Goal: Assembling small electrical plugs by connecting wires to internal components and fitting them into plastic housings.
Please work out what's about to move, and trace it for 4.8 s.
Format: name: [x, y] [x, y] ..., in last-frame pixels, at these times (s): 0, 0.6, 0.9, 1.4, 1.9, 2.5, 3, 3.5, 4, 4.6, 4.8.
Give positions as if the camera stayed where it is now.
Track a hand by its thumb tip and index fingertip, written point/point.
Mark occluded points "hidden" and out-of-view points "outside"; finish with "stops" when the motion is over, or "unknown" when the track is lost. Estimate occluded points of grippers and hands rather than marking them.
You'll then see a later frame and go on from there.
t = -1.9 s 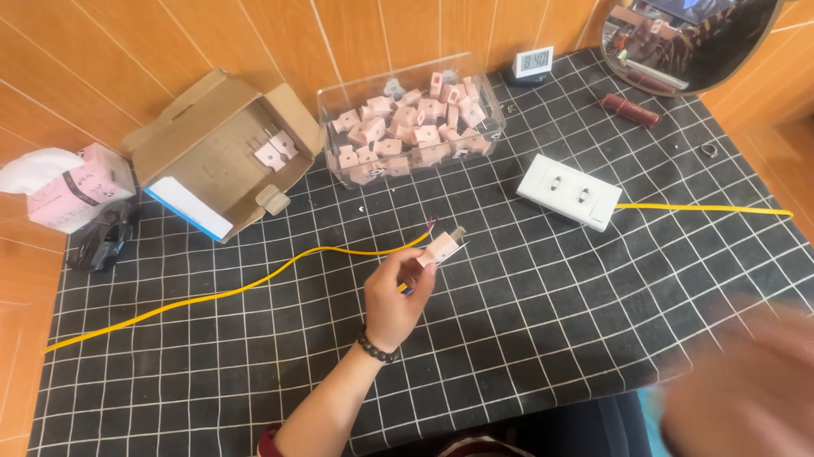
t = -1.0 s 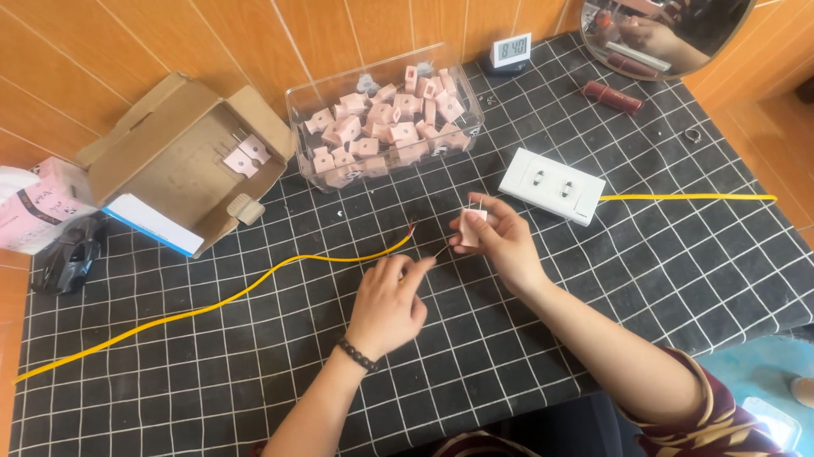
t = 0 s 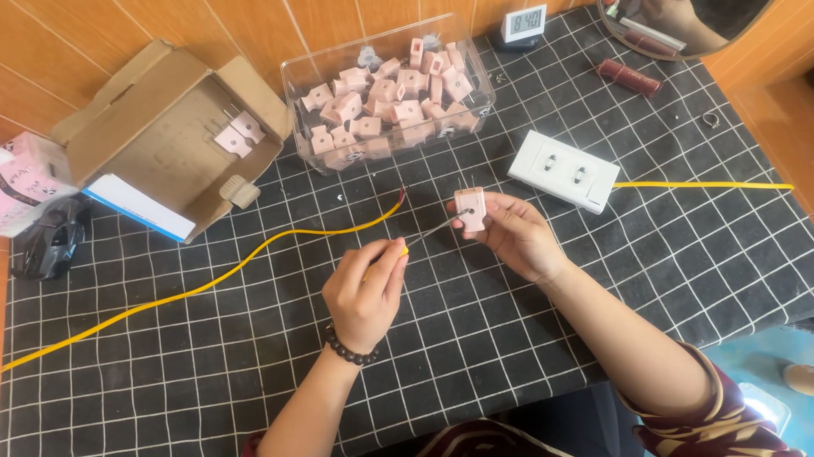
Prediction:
left hand: [405, 255]/[405, 243] [406, 254]/[409, 241] [399, 246]/[422, 256] [379, 241]/[403, 244] [375, 240]/[394, 245] [394, 247]/[398, 234] [400, 252]/[399, 231] [401, 251]/[399, 236] [403, 255]/[394, 229] [399, 248]/[399, 233] [390, 248]/[400, 246]
right hand: [487, 202]/[457, 194] [472, 211]/[468, 199] [464, 225]/[470, 205] [462, 223]/[470, 204] [459, 224]/[467, 210] stops

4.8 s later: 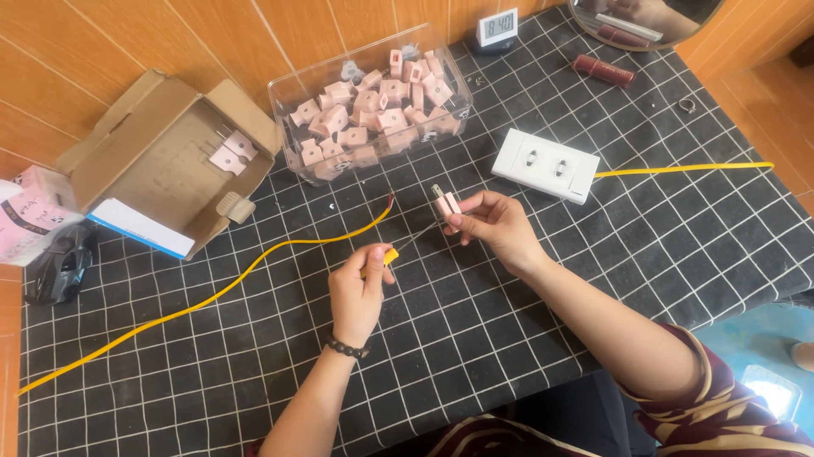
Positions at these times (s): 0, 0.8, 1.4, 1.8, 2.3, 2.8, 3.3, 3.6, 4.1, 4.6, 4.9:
left hand: [379, 250]/[389, 248] [392, 253]/[385, 234] [395, 256]/[390, 237] [396, 256]/[391, 239] [385, 251]/[387, 245] [385, 253]/[389, 247] [388, 254]/[388, 242] [379, 250]/[387, 248] [373, 248]/[383, 248] [375, 251]/[377, 242] [389, 256]/[381, 236]
right hand: [448, 221]/[452, 211] [449, 218]/[454, 210] [450, 216]/[454, 202] [448, 220]/[449, 194] [448, 235]/[442, 203] [450, 227]/[442, 198] [450, 231]/[443, 198] stops

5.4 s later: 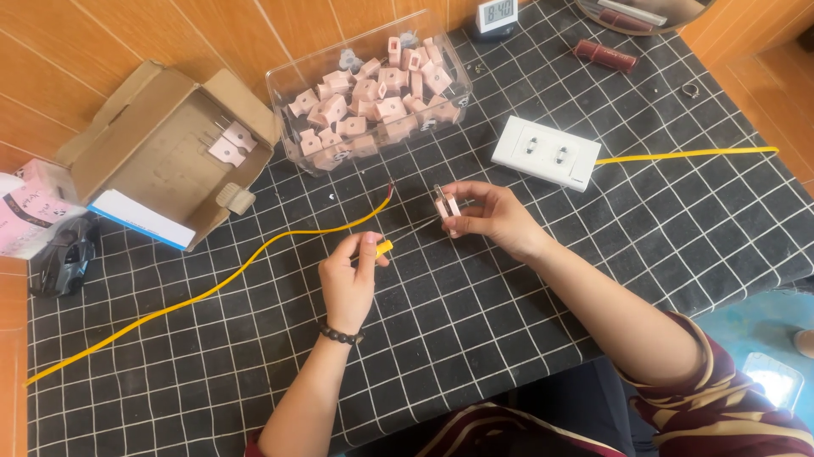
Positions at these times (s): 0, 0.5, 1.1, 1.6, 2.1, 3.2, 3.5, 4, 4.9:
pink plug housing: [448, 208] [450, 207] [452, 203] [452, 205] [459, 209] [421, 251] [423, 255] [429, 265] [440, 225]
yellow-handled screwdriver: [384, 246] [386, 243] [386, 244] [387, 247] [392, 243] [415, 271] [413, 276] [417, 287] [408, 260]
left hand: [371, 236]/[381, 238] [384, 239]/[385, 233] [388, 244]/[385, 227] [393, 244]/[391, 233] [399, 245]/[397, 232] [437, 277]/[418, 237] [436, 278]/[418, 238] [428, 286]/[424, 246] [420, 269]/[402, 231]
right hand: [447, 225]/[443, 194] [448, 223]/[445, 192] [453, 216]/[445, 185] [451, 218]/[445, 188] [454, 214]/[458, 194] [419, 257]/[412, 242] [419, 252]/[412, 248] [426, 259]/[415, 257] [441, 217]/[427, 219]

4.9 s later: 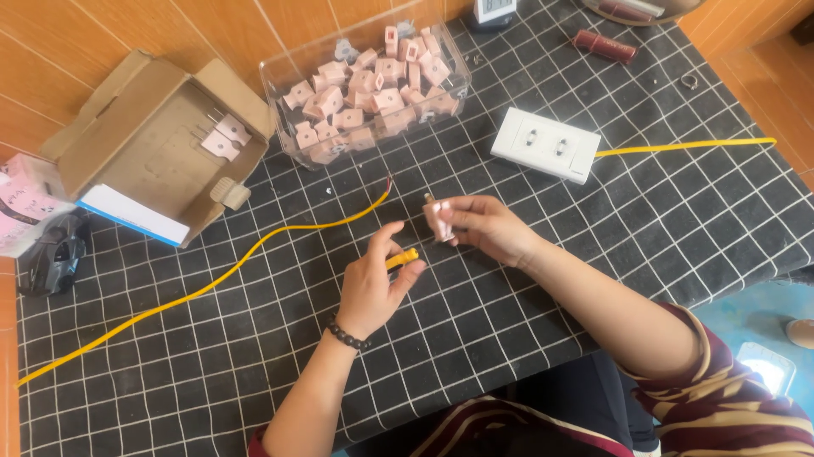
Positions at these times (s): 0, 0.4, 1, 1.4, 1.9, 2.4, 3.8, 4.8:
pink plug housing: [440, 221] [456, 194] [452, 202] [456, 199] [454, 196] [455, 195] [456, 201] [451, 205]
yellow-handled screwdriver: [408, 256] [383, 235] [390, 231] [394, 237] [390, 235] stops
left hand: [420, 265]/[402, 227] [387, 241]/[386, 226] [386, 240]/[393, 229] [390, 242]/[399, 227] [384, 237]/[390, 227] [388, 240]/[390, 225] [383, 235]/[390, 233] [378, 232]/[382, 229]
right hand: [441, 212]/[427, 215] [464, 176]/[438, 189] [461, 189]/[441, 184] [452, 196]/[447, 182] [447, 207]/[447, 183] [447, 203]/[448, 183] [449, 205]/[457, 184] [447, 206]/[439, 197]

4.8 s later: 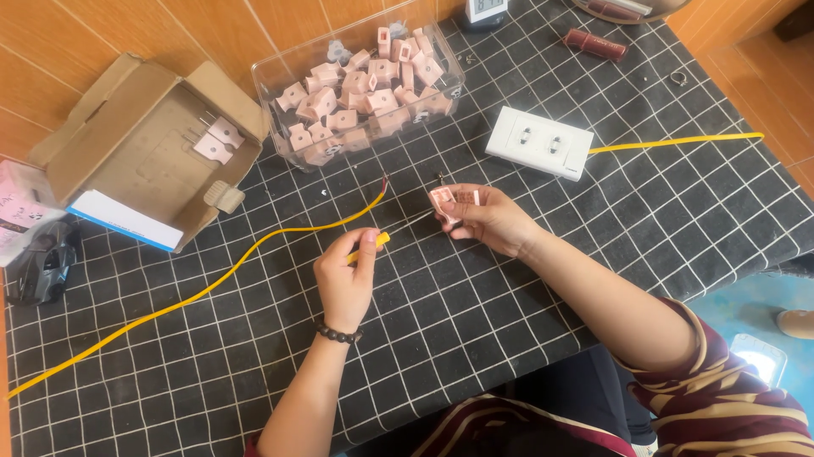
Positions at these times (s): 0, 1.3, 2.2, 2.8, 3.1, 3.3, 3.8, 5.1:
pink plug housing: [445, 204] [454, 205] [504, 152] [506, 153] [494, 166] stops
white power strip with yellow cord: [539, 142] [539, 142] [547, 141] [585, 118] stops
pink plug cover half: [473, 198] [476, 194] [521, 152] [527, 150] [512, 159] [521, 154] [517, 147] [505, 171]
right hand: [442, 205]/[433, 197] [442, 200]/[438, 196] [508, 140]/[493, 148] [506, 136]/[502, 144] [486, 162]/[499, 149] [491, 148]/[508, 136] [511, 144]/[505, 130] [475, 189]/[483, 137]

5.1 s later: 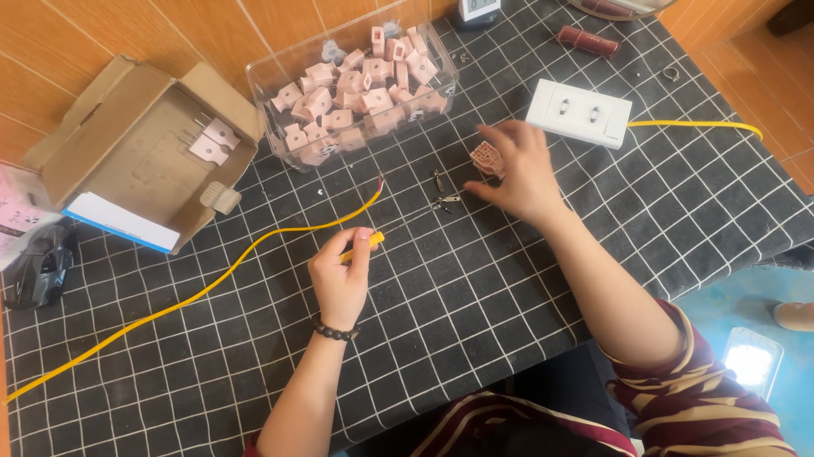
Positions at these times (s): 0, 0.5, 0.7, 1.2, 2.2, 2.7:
left hand: [365, 230]/[371, 229] [367, 230]/[371, 229] [367, 231]/[370, 229] [365, 230]/[371, 230] [387, 243]/[382, 228] [376, 238]/[384, 229]
right hand: [471, 186]/[477, 134] [452, 203]/[457, 199] [455, 196]/[460, 193] [451, 200]/[447, 194] [452, 194]/[441, 187] [449, 200]/[443, 193]

